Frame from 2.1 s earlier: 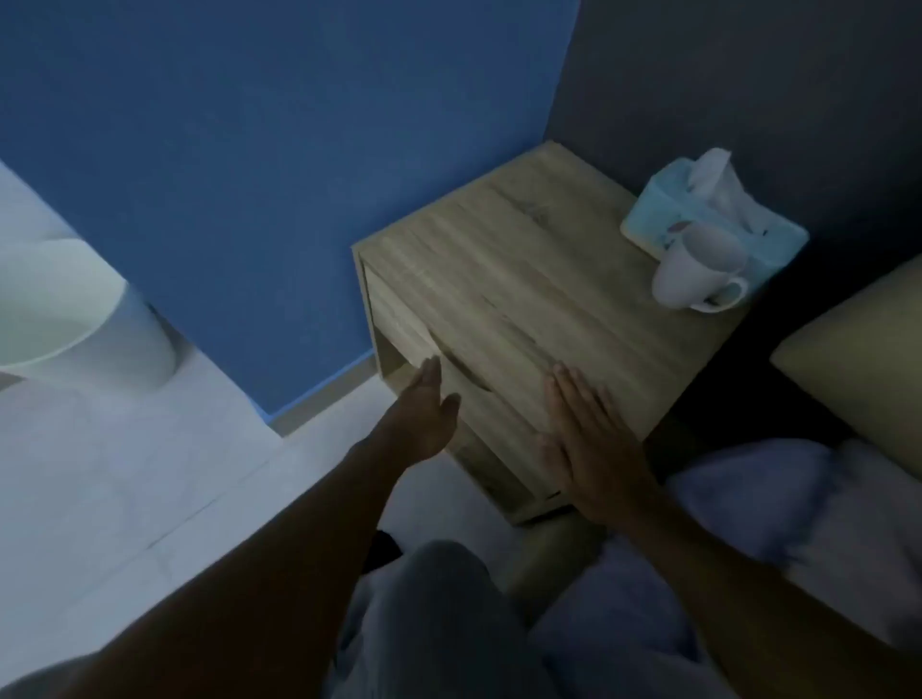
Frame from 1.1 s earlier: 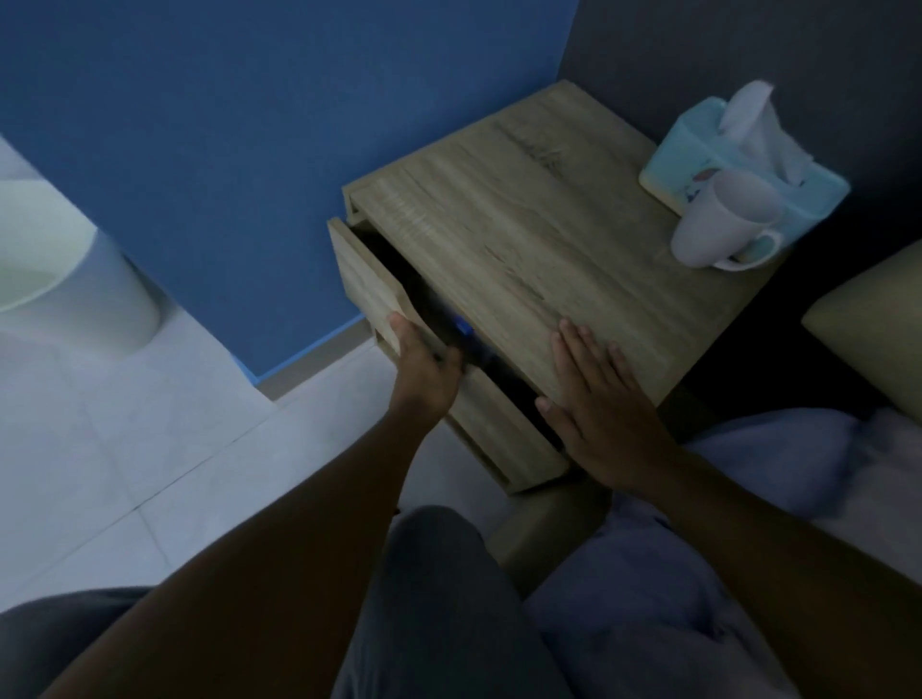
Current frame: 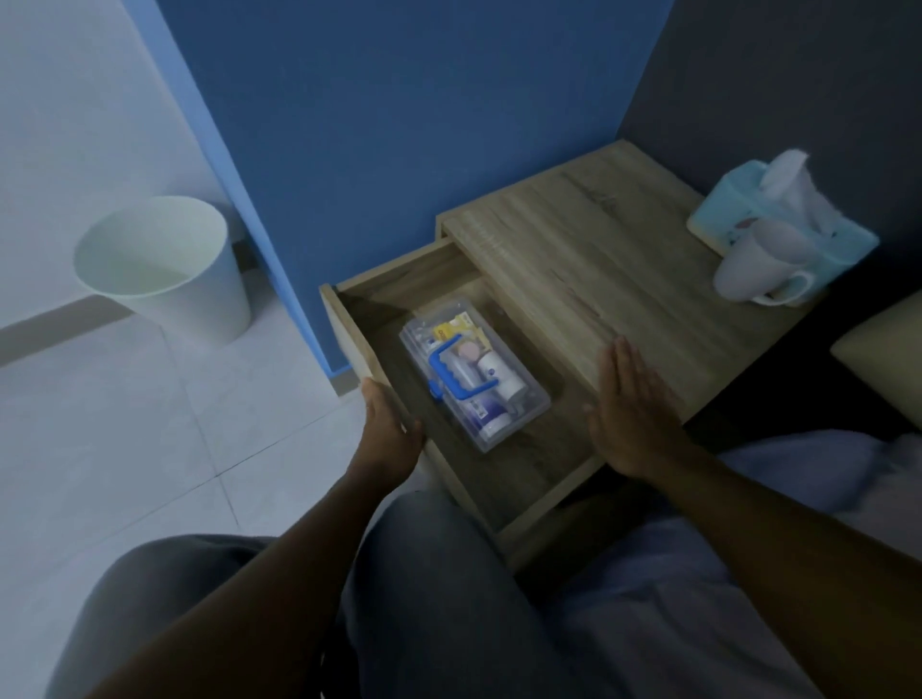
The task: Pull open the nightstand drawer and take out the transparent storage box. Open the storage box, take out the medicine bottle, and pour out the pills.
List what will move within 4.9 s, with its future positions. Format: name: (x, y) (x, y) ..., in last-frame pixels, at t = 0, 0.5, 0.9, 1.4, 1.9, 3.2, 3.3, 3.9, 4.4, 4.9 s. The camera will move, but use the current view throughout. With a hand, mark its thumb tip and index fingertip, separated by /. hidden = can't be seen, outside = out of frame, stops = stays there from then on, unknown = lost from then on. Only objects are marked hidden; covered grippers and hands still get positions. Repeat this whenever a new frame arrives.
wooden nightstand drawer: (454, 392) (476, 378) stops
transparent storage box with blue handle: (474, 375) (474, 375) (473, 373) (473, 264) (544, 199) (524, 198) (524, 198) (529, 203) (527, 209) (525, 210)
pink bottle cap: (468, 349) (468, 349) (468, 349) (468, 349) (468, 349) (468, 349) (468, 349) (468, 349) (468, 349) (522, 177)
left hand: (432, 414)/(387, 366) (436, 339)/(420, 301) (430, 333)/(420, 318) (397, 191)/(378, 193) (486, 146)/(474, 142) (480, 235)/(476, 221) (484, 243)/(478, 224) (486, 246)/(495, 184) stops
right hand: (586, 404)/(609, 347) (510, 396)/(543, 358) (511, 390)/(539, 372) (531, 275)/(555, 275) (604, 210)/(609, 215) (528, 262)/(584, 189) (530, 261)/(586, 187) (661, 126)/(650, 115) (648, 207)/(685, 177) (527, 182)/(518, 175)

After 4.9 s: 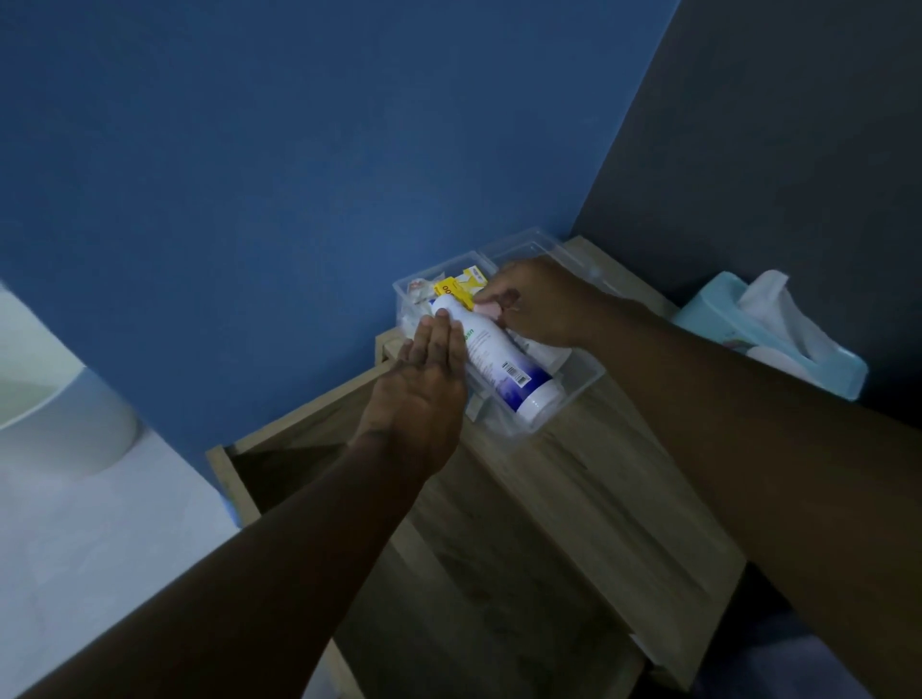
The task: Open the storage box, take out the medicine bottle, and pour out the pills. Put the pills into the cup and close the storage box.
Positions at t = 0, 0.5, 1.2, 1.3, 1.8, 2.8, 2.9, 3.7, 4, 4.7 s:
small clear pill bottle: hidden hidden (682, 427) (702, 437) (812, 507) (747, 498) (705, 493) (630, 470) (632, 473) (623, 483)
pink bottle cap: (487, 308) (494, 287) (800, 456) (852, 477) outside (908, 501) outside (697, 539) (675, 536) (673, 535)
left hand: (444, 387)/(453, 314) (445, 394)/(454, 316) (686, 417)/(729, 409) (729, 418)/(769, 406) (811, 465)/(919, 503) (728, 479)/(792, 490) (690, 484)/(723, 472) (651, 472)/(637, 446) (654, 478)/(641, 452) (619, 539)/(600, 462)
right hand: (491, 307)/(479, 296) (499, 296)/(487, 265) (756, 449)/(739, 412) (780, 464)/(757, 409) outside/(869, 458) (875, 499)/(817, 431) outside/(896, 391) (680, 542)/(688, 532) (665, 552)/(681, 512) (714, 527)/(719, 507)

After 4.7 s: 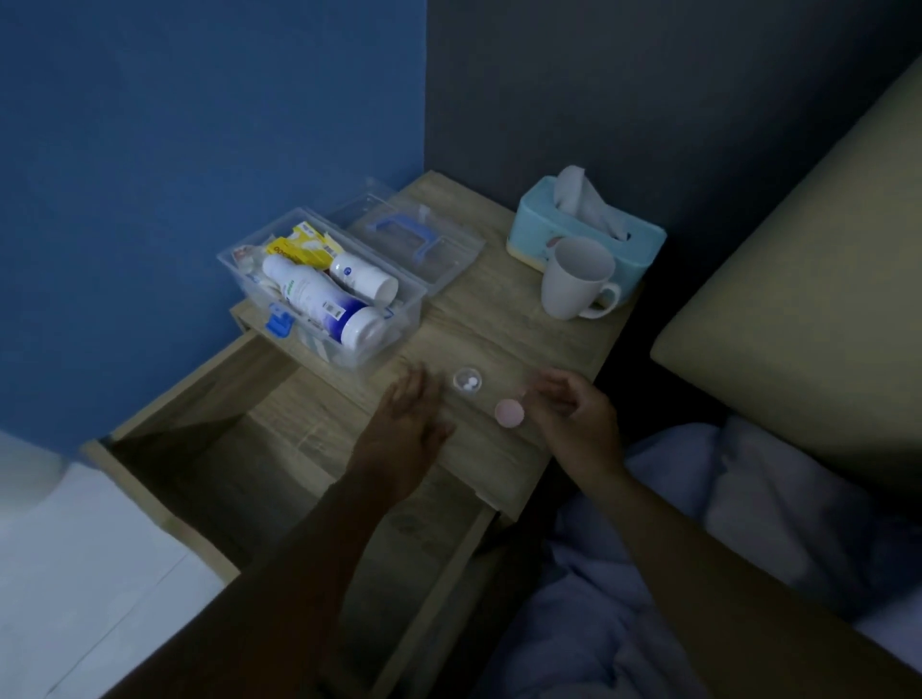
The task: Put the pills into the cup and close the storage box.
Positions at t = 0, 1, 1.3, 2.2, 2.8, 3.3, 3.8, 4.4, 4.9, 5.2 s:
transparent storage box with blue handle: (323, 288) (323, 288) (323, 288) (323, 288) (318, 290) (320, 290) (303, 277) (311, 277) (316, 280) (308, 278)
white mug: (576, 278) (564, 278) (530, 297) (514, 332) stops
left hand: (454, 424)/(438, 369) (455, 433)/(427, 376) (453, 431)/(426, 376) (417, 443)/(415, 375) (272, 339)/(252, 260) (288, 343)/(262, 263) (252, 313)/(205, 237) (248, 313)/(236, 228) (309, 348)/(280, 317) (267, 324)/(247, 297)
right hand: (521, 394)/(532, 378) (545, 300)/(593, 245) (514, 326)/(547, 251) (485, 364)/(527, 272) (416, 271)/(462, 246) (430, 204)/(482, 186) (329, 334)/(336, 274) (339, 343)/(329, 293) stops

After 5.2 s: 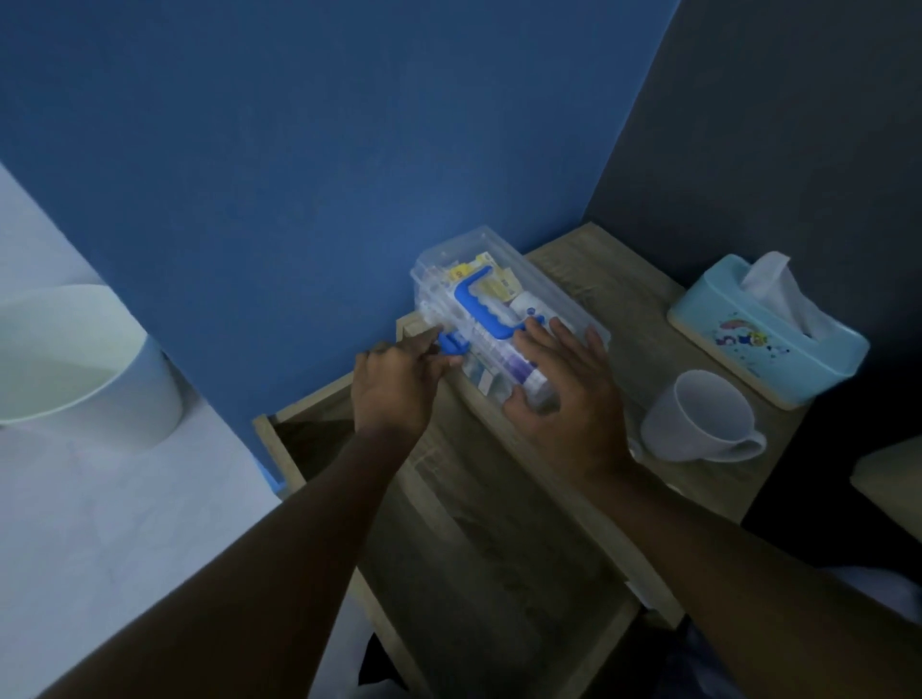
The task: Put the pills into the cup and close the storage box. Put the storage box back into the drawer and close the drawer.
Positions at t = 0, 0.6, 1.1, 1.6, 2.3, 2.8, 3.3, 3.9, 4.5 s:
wooden nightstand drawer: (454, 530) (454, 530) (454, 530) (454, 530) (454, 530) (454, 530) (454, 530) (426, 548) (463, 504)
transparent storage box with blue handle: (504, 314) (506, 314) (501, 317) (498, 335) (447, 498) (451, 517) stops
left hand: (454, 349)/(435, 318) (499, 364)/(470, 323) (434, 292)/(409, 263) (449, 280)/(417, 284) (395, 459)/(370, 442) (404, 473)/(395, 451) (391, 504)/(376, 433) (368, 560)/(328, 503) (450, 489)/(407, 451)
right hand: (519, 383)/(525, 334) (517, 387)/(523, 337) (560, 350)/(557, 318) (569, 347)/(567, 366) (520, 540)/(525, 526) (505, 546)/(513, 544) (532, 566)/(543, 534) (600, 549)/(593, 501) (593, 540)/(592, 505)

